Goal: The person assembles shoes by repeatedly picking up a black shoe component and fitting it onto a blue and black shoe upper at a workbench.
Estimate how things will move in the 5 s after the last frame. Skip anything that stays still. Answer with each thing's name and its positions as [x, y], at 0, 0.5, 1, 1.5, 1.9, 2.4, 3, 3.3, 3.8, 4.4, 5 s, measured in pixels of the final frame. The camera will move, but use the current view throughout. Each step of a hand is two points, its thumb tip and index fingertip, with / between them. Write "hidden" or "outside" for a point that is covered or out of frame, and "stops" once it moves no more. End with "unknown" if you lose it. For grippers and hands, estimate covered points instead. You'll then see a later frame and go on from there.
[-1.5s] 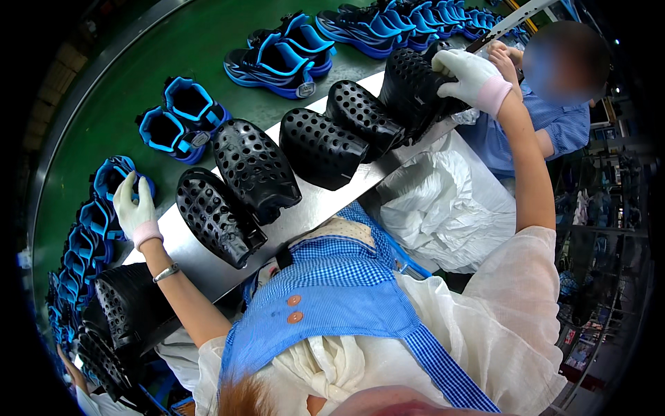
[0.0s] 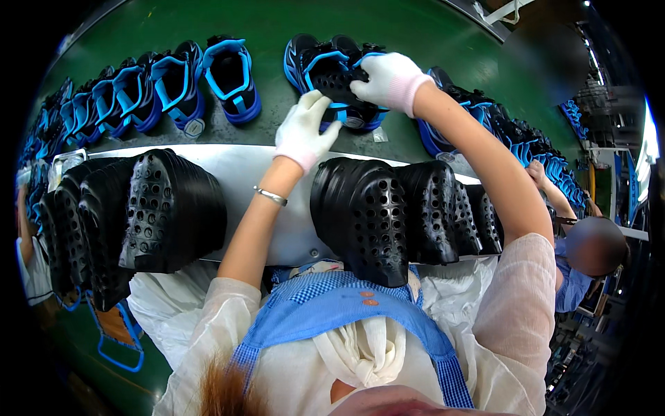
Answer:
blue and black sneaker: [317, 75] [308, 71] [303, 71] [295, 74] [275, 72] [276, 68] [252, 68] stops
blue and black sneaker: [364, 96] [364, 96] [364, 96] [364, 96] [364, 96] [364, 96] [364, 96] [364, 96] [323, 62] [310, 63] [320, 69]
black perforated shoe insert: hidden hidden hidden hidden [546, 226] [544, 225] [436, 127] [349, 113] [349, 73] hidden hidden
left hand: [336, 120]/[329, 99] [341, 122]/[326, 116] [335, 119]/[326, 112] [318, 104]/[302, 105] [277, 86]/[268, 60] [299, 90]/[291, 70] [406, 111]/[411, 86] [333, 94]/[346, 90] [350, 109]/[340, 94] [342, 104]/[329, 101] [334, 100]/[316, 109]
right hand: [353, 86]/[373, 83] [319, 84]/[315, 79] [317, 78]/[310, 70] [513, 173]/[515, 160] [547, 250]/[558, 244] [540, 249]/[554, 243] [475, 180]/[494, 145] [382, 135]/[405, 123] [365, 67]/[384, 72] [321, 74]/[317, 67] [327, 76]/[335, 73]

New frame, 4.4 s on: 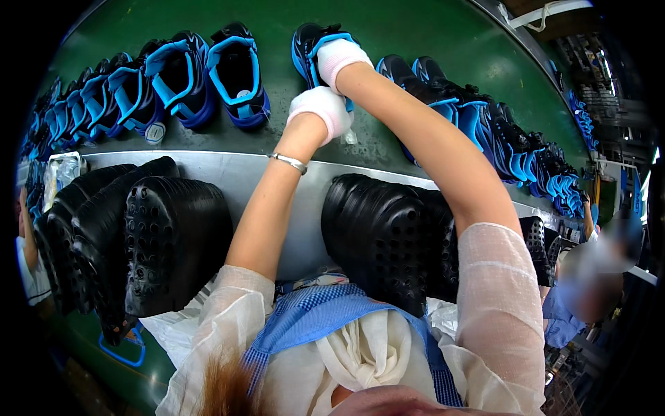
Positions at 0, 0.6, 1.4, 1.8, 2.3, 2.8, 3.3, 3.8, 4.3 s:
blue and black sneaker: [316, 62] [330, 74] [323, 83] [305, 75] stops
blue and black sneaker: [403, 81] [403, 81] [403, 81] [403, 81] [403, 81] [391, 80] [378, 79] [386, 93] [366, 89]
black perforated shoe insert: hidden hidden [539, 254] [535, 244] [544, 249] [456, 152] [446, 128] [430, 108] hidden
left hand: [351, 112]/[336, 106] [342, 107]/[320, 116] [322, 90]/[307, 60] [357, 113]/[347, 87] [366, 121]/[360, 99] [462, 95]/[469, 107] [440, 158]/[432, 136] [417, 147]/[416, 133] [409, 153]/[397, 140]
right hand: [328, 74]/[324, 66] [334, 84]/[344, 79] [544, 278]/[554, 266] [542, 261]/[550, 248] [556, 259]/[565, 247] [499, 190]/[492, 148] [465, 154]/[480, 149] [448, 120]/[465, 118] [399, 107]/[397, 101]

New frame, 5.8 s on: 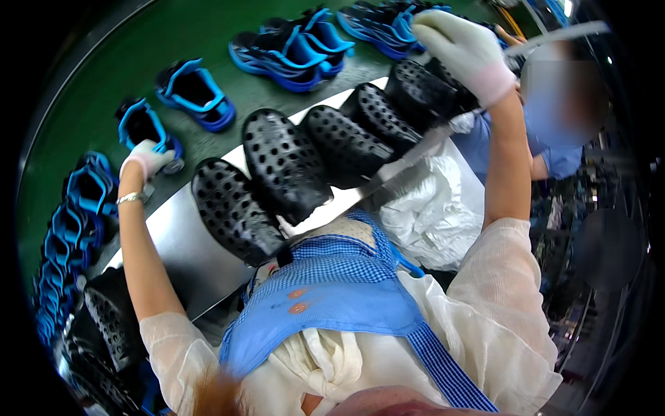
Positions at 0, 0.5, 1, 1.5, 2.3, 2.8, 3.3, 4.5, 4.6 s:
blue and black sneaker: [195, 96] [195, 96] [181, 93] [192, 95] [135, 146] [153, 113] [180, 99] [172, 105] [171, 106]
black perforated shoe insert: hidden hidden hidden hidden [158, 115] [182, 111] [186, 99] hidden hidden
left hand: [172, 153]/[161, 162] [157, 146]/[145, 126] [222, 118]/[207, 116] [219, 135]/[218, 138] [152, 109]/[181, 92] [208, 125]/[201, 117] [218, 124]/[211, 116] [217, 141]/[215, 135] [217, 141]/[214, 137]
right hand: [422, 33]/[421, 29] [471, 103]/[483, 88] [477, 102]/[484, 83] [497, 94]/[508, 82] [198, 102]/[186, 76] [211, 109]/[230, 88] [191, 90]/[209, 74] [177, 102]/[184, 96] [178, 106]/[186, 99]

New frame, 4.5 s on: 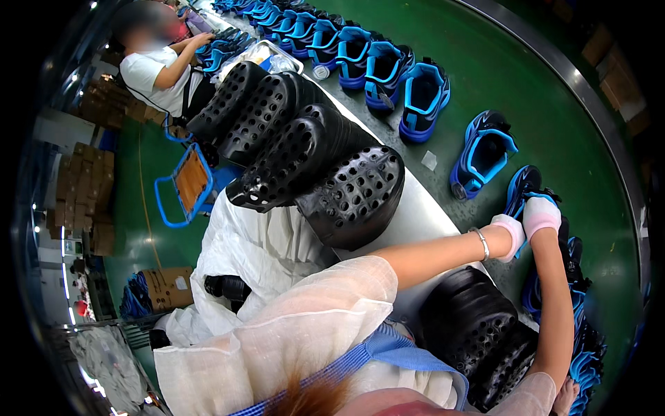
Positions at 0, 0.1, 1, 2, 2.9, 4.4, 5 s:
blue and black sneaker: [526, 198] [525, 198] [516, 204] [464, 146] stops
blue and black sneaker: [557, 297] [557, 297] [557, 297] [547, 239] [539, 227] [529, 214] [525, 204]
black perforated shoe insert: hidden hidden hidden hidden [535, 410] [539, 238] hidden
left hand: [500, 254]/[502, 247] [499, 253]/[500, 245] [496, 229]/[490, 208] [525, 278]/[529, 257] [516, 268]/[527, 253] [517, 259]/[515, 246] [503, 259]/[503, 254]
right hand: [529, 203]/[531, 206] [526, 206]/[530, 208] outside outside outside [549, 245]/[557, 254] [533, 220]/[535, 220]

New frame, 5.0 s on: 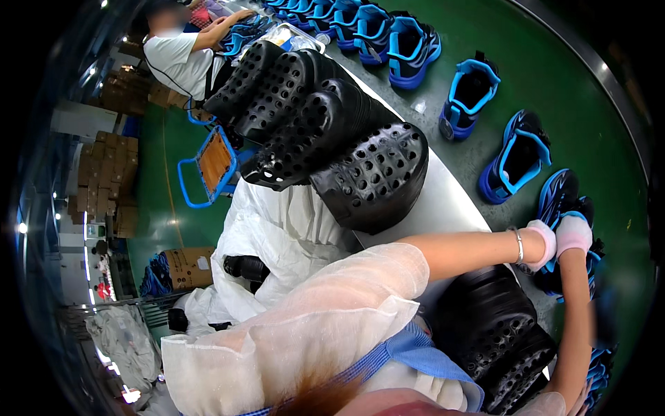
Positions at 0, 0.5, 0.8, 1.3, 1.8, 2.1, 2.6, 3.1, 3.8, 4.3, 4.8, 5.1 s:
blue and black sneaker: [556, 206] [552, 205] [549, 185] [535, 175] [540, 184] [532, 161] stops
blue and black sneaker: [569, 274] [569, 274] [569, 274] [569, 274] [569, 274] [569, 274] [569, 274] [569, 274] [556, 185] [555, 186] [535, 175] [532, 170]
black perforated shoe insert: hidden hidden hidden outside outside outside [573, 308] [557, 247] hidden hidden hidden hidden
left hand: [530, 263]/[530, 256] [529, 262]/[532, 256] [524, 249]/[522, 233] [513, 199]/[514, 182] [528, 193]/[550, 171] [537, 215]/[557, 198] [590, 301]/[594, 290] [566, 242]/[563, 238] [537, 246]/[533, 231] [533, 240]/[528, 224] [523, 212]/[514, 197] [523, 202]/[533, 175]

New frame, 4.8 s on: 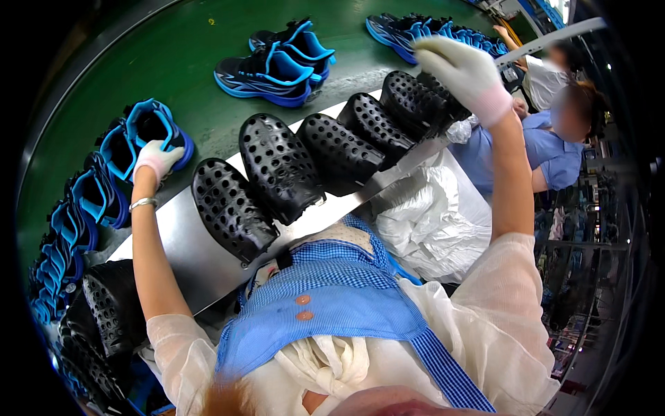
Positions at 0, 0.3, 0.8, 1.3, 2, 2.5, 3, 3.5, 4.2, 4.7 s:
blue and black sneaker: [159, 132] [155, 136] [138, 145] stops
blue and black sneaker: [265, 79] [265, 79] [265, 79] [258, 87] [226, 120] [226, 120] [198, 99] [199, 101] [195, 106] [176, 120]
black perforated shoe insert: [412, 100] [413, 102] [415, 97] [392, 72] [199, 86] [196, 91] [229, 97] hidden hidden hidden
left hand: [184, 147]/[174, 154] [171, 150]/[157, 135] [209, 121]/[204, 104] [270, 106]/[270, 88] [184, 77]/[210, 74] [167, 77]/[190, 74] [231, 127]/[230, 114] [241, 131]/[232, 132] [234, 134]/[224, 136] [199, 137]/[189, 141]
right hand: [419, 57]/[414, 46] [445, 113]/[447, 94] [439, 117]/[440, 95] [426, 105]/[428, 76] [233, 97]/[231, 69] [203, 107]/[224, 90] [228, 88]/[249, 78] [214, 106]/[216, 102] [201, 106]/[208, 103] [440, 71]/[438, 66]

